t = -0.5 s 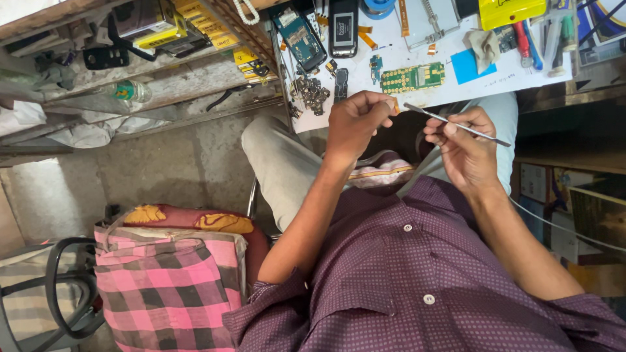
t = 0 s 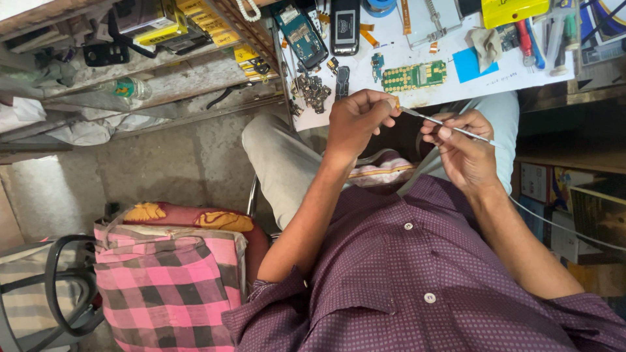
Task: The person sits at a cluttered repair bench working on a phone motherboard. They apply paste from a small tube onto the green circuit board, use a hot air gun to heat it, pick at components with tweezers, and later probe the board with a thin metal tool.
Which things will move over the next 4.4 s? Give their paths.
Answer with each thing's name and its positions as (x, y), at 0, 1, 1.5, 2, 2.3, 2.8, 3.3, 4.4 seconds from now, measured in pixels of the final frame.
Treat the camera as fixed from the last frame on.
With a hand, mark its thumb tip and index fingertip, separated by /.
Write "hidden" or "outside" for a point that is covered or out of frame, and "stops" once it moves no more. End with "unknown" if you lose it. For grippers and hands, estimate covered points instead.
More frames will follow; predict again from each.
thin metal spatula tool: (454, 128) (458, 127) (459, 128) (462, 128) (462, 128) (462, 126) (463, 124) (496, 114)
small orange flex cable component: (396, 103) (400, 106) (399, 106) (402, 113) (404, 112) (407, 119) (406, 117) (378, 95)
left hand: (387, 104)/(393, 101) (393, 107)/(397, 105) (392, 108)/(396, 107) (390, 110)/(397, 109) (393, 112)/(400, 111) (395, 117)/(403, 117) (396, 115)/(402, 115) (373, 96)/(373, 92)
right hand: (443, 132)/(451, 126) (453, 127)/(457, 121) (452, 128)/(455, 122) (454, 130)/(460, 124) (453, 130)/(459, 124) (454, 128)/(460, 122) (455, 126)/(459, 120) (490, 113)/(494, 110)

